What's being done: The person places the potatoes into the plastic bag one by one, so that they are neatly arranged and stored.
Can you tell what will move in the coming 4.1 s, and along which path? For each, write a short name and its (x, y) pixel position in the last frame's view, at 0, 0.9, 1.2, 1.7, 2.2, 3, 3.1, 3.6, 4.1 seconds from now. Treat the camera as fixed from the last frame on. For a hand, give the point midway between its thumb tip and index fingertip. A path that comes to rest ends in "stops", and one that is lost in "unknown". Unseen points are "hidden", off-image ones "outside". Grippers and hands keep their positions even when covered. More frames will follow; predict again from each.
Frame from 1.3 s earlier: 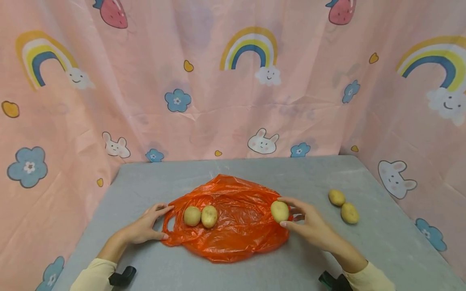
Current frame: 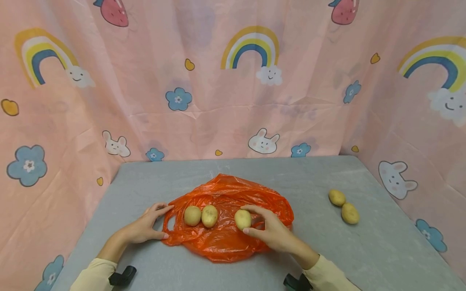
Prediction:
yellow potato: (243, 219) (229, 216) stops
right hand: (247, 218) (233, 214) (231, 213) (232, 211) (230, 213) (231, 215) (231, 215) (230, 215) (230, 212)

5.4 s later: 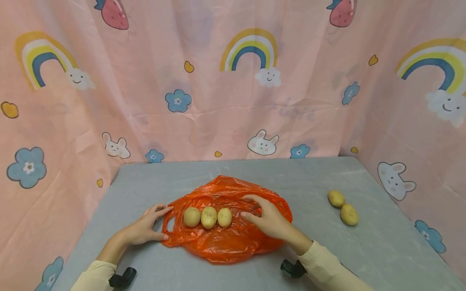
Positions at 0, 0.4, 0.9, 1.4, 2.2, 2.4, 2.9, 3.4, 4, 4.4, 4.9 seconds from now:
right hand: (248, 205) (259, 201) (273, 195) (284, 192) (300, 189) (305, 186) (315, 182) (325, 178) (338, 179) (343, 183) (342, 190)

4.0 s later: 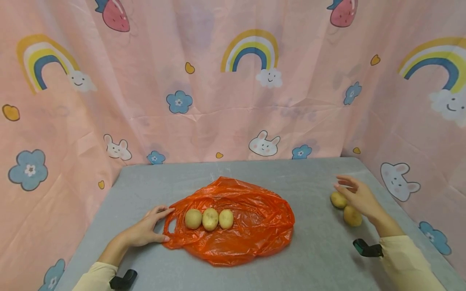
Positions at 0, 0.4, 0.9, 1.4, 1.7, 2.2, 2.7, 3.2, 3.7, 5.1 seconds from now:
yellow potato: (339, 200) (339, 200) (339, 200) (338, 199) (338, 199) (339, 199) (339, 197) (335, 189) (326, 189) (292, 197)
right hand: (340, 180) (345, 184) (344, 191) (342, 195) (342, 197) (343, 198) (343, 196) (339, 189) (329, 189) (297, 196)

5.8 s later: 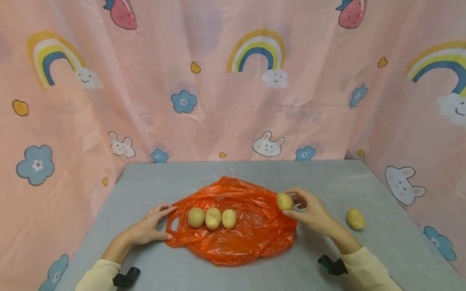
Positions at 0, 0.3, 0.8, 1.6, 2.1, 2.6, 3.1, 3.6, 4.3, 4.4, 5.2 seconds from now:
yellow potato: (285, 202) (282, 201) (272, 203) (257, 210) (247, 215) (244, 217) stops
right hand: (289, 202) (285, 201) (276, 204) (261, 210) (252, 215) (249, 217) (248, 218) (248, 218) (254, 210) (256, 209) (289, 200)

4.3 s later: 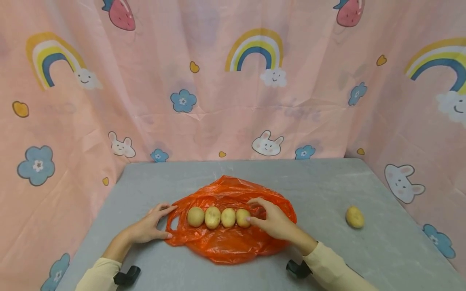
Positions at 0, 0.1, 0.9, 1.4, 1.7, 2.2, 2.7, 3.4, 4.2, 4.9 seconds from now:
right hand: (253, 209) (256, 208) (288, 199) (309, 199) (320, 199) (338, 199) (351, 202) (355, 211) (355, 214) (355, 208)

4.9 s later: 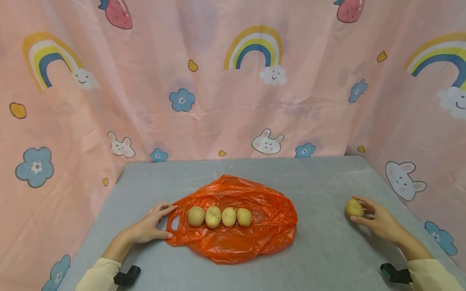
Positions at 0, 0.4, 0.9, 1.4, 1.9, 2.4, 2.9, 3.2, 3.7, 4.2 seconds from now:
yellow potato: (355, 209) (347, 206) (336, 202) (326, 201) (317, 198) (305, 197) (296, 198) (288, 199) (278, 203) (268, 207)
right hand: (356, 206) (348, 204) (338, 199) (328, 198) (319, 196) (308, 195) (298, 196) (292, 197) (280, 202) (271, 206)

